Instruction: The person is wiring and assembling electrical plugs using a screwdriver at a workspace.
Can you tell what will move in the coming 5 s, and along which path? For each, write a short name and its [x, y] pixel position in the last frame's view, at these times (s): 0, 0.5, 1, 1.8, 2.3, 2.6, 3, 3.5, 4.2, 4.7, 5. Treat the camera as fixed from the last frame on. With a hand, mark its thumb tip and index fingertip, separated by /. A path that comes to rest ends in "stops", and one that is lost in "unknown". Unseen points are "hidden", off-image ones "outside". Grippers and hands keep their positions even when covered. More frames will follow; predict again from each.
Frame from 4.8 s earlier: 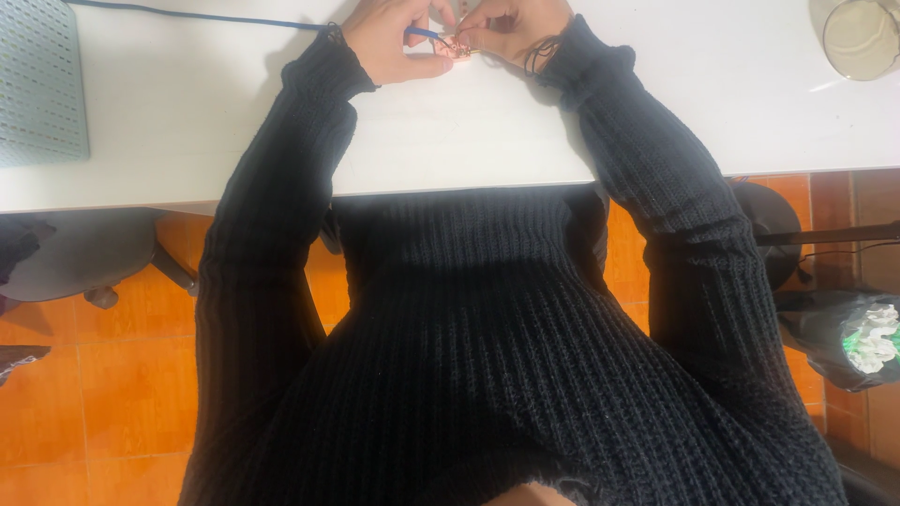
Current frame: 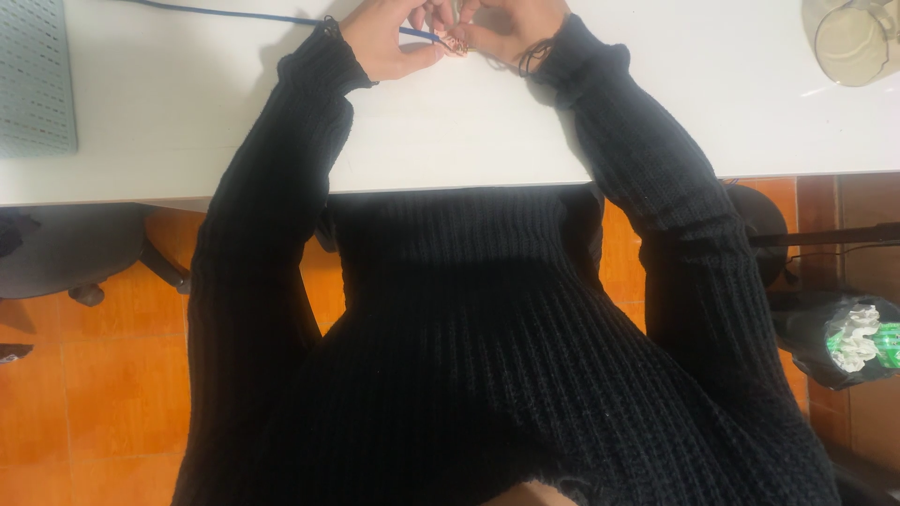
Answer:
blue electrical wire: [267, 17] [246, 18] [247, 18] [248, 19] [254, 19] [253, 18] [252, 19] [256, 19] stops
left hand: [441, 52]/[444, 32] [439, 51]/[442, 31] [440, 52]/[443, 31] [439, 53]/[441, 34] [439, 52]/[439, 34] [438, 53]/[440, 33] [444, 49]/[443, 36] [453, 40]/[445, 43] [451, 12]/[444, 33] [442, 35]/[441, 39] [450, 41]/[443, 43]
right hand: [453, 26]/[462, 25] [447, 37]/[463, 30] [447, 36]/[457, 23] [452, 34]/[459, 30] [451, 26]/[467, 29] [461, 30]/[464, 35] [467, 43]/[473, 43] [465, 51]/[473, 44] [466, 28]/[465, 24] [459, 46]/[471, 42] [461, 53]/[473, 47]

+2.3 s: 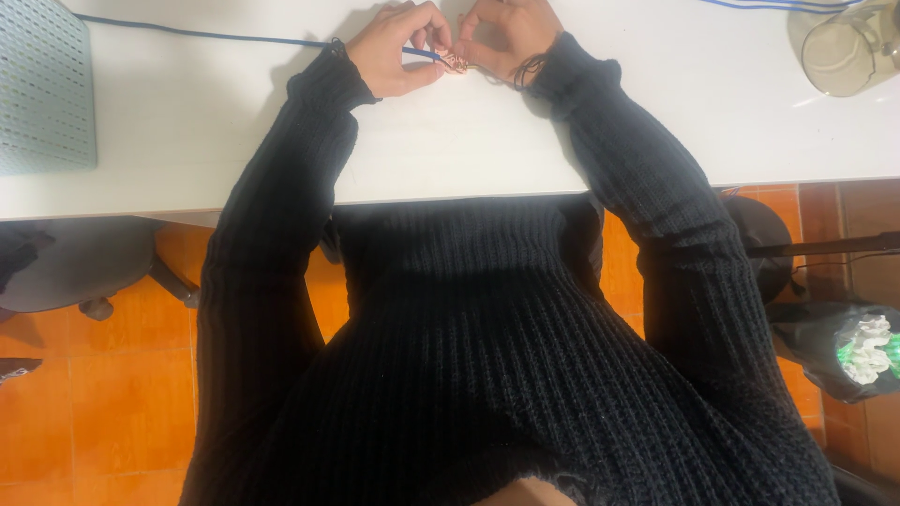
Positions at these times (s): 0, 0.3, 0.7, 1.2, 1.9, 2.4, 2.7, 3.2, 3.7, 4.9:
left hand: [439, 68]/[440, 51] [438, 69]/[441, 50] [444, 65]/[443, 53] [453, 56]/[445, 60] [450, 30]/[444, 50] [442, 52]/[441, 56] [450, 57]/[444, 60] [450, 53]/[440, 58] [449, 51]/[438, 56] [446, 58]/[440, 56]
right hand: [451, 43]/[467, 46] [460, 47]/[463, 51] [466, 59]/[472, 59] [464, 66]/[472, 60] [465, 44]/[464, 41] [459, 62]/[470, 58] [461, 68]/[472, 63] [457, 69]/[471, 61] [457, 68]/[472, 61] [459, 62]/[458, 59]

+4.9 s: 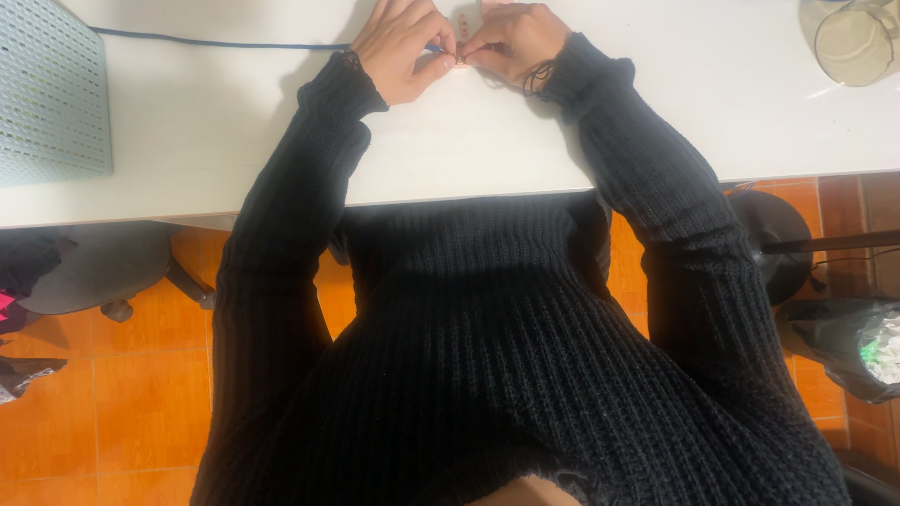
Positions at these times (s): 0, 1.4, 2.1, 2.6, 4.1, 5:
left hand: [448, 57]/[442, 56] [443, 61]/[446, 41] [437, 59]/[444, 44] [441, 58]/[445, 48] [455, 61]/[460, 58] [447, 63]/[448, 47]
right hand: [462, 61]/[461, 58] [452, 61]/[456, 52] [449, 60]/[461, 56] [464, 25]/[467, 32] [468, 64]/[481, 63] [465, 67]/[482, 63]

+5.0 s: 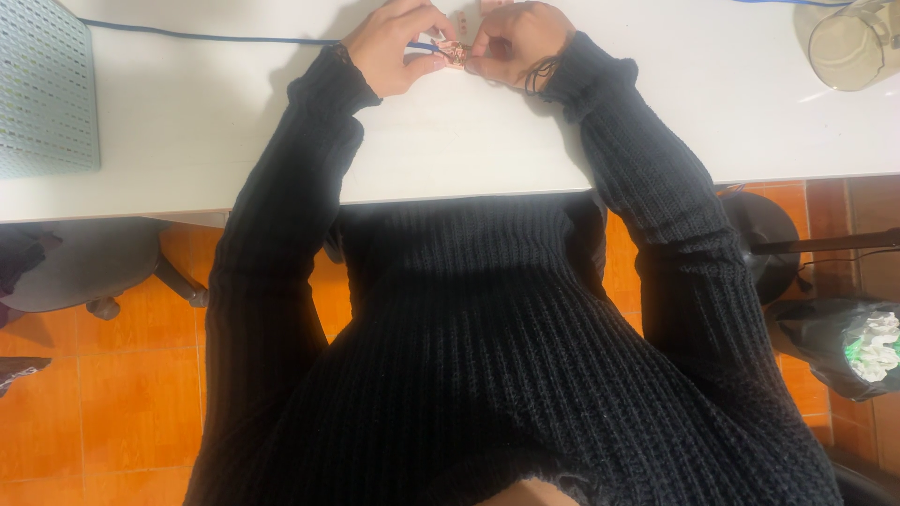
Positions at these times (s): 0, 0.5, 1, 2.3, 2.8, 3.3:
left hand: [445, 60]/[447, 45] [440, 56]/[453, 56] [443, 57]/[452, 62] [433, 56]/[444, 37] stops
right hand: [463, 65]/[480, 61] [463, 70]/[476, 63] [468, 66]/[467, 63] [445, 64]/[459, 57] stops

